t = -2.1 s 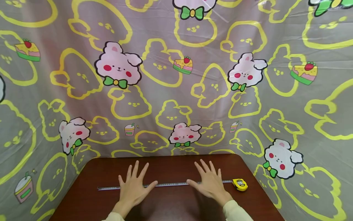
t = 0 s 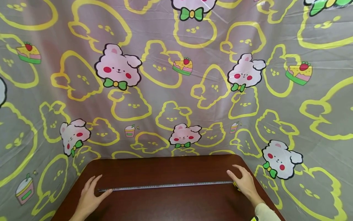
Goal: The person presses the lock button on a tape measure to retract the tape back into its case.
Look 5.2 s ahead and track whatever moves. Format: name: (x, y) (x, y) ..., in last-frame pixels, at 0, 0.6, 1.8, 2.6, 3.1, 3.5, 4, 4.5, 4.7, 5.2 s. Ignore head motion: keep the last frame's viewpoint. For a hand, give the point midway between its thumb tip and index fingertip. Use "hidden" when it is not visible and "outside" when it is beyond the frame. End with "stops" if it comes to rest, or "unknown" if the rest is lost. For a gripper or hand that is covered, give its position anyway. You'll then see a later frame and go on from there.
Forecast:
yellow tape measure: (238, 185) (238, 185) (239, 183) (243, 179) (247, 174) (248, 170) (250, 165) (251, 162) stops
left hand: (105, 182) (98, 187) (101, 190) (99, 184) (96, 177) (93, 174) (90, 170) (88, 166) stops
right hand: (230, 168) (239, 176) (237, 183) (241, 178) (243, 173) (244, 169) (244, 163) (245, 161) stops

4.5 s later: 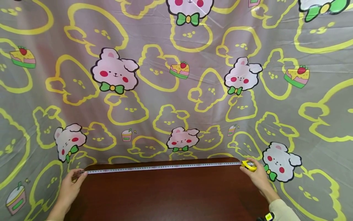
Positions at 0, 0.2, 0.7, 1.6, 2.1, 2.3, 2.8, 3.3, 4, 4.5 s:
yellow tape measure: (249, 165) (250, 164) (250, 165) (245, 164) (243, 165) (241, 164) (240, 165) (238, 166) (237, 167) (233, 169)
left hand: (83, 172) (83, 170) (85, 172) (88, 170) (89, 171) (90, 171) (93, 171) (97, 173) (100, 173) (102, 175)
right hand: (244, 164) (245, 163) (246, 163) (240, 163) (238, 163) (237, 163) (235, 164) (233, 165) (231, 166) (228, 167)

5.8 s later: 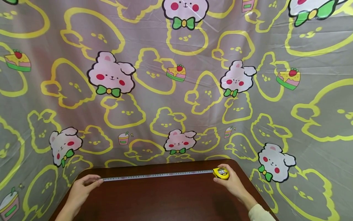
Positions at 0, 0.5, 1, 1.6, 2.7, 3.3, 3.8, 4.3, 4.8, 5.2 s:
yellow tape measure: (221, 173) (220, 174) (218, 174) (215, 175) (209, 177) (206, 178) (205, 178) (201, 178) (200, 178) (198, 178)
left hand: (102, 180) (103, 181) (106, 180) (109, 180) (113, 182) (115, 183) (117, 183) (119, 183) (122, 183) (122, 183)
right hand: (216, 173) (214, 175) (212, 175) (210, 176) (204, 178) (201, 178) (199, 179) (196, 178) (195, 179) (193, 179)

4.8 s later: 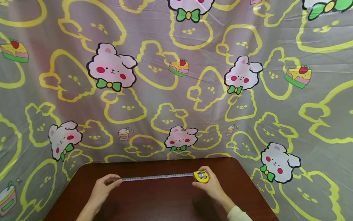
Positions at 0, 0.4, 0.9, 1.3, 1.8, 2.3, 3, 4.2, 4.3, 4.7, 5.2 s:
yellow tape measure: (201, 176) (199, 177) (198, 177) (196, 177) (193, 178) (190, 179) (188, 179) (182, 181) (181, 181) (179, 181) (176, 182)
left hand: (121, 179) (121, 180) (124, 179) (127, 179) (129, 179) (132, 179) (137, 179) (149, 182) (150, 182) (154, 181) (157, 181)
right hand: (196, 177) (194, 178) (192, 178) (191, 178) (188, 179) (185, 180) (182, 180) (175, 182) (175, 182) (173, 182) (170, 183)

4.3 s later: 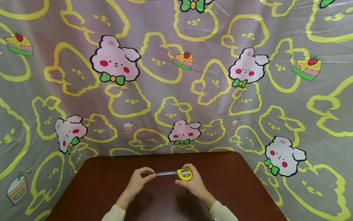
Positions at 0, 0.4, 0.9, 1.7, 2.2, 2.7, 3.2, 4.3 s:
yellow tape measure: (185, 174) (183, 175) (180, 176) (176, 176) (175, 177) (179, 176) (184, 181) (183, 190)
left hand: (155, 175) (158, 175) (161, 175) (165, 175) (169, 175) (167, 173) (162, 171) (158, 172)
right hand: (179, 175) (177, 176) (174, 177) (170, 177) (170, 178) (173, 177) (179, 182) (177, 192)

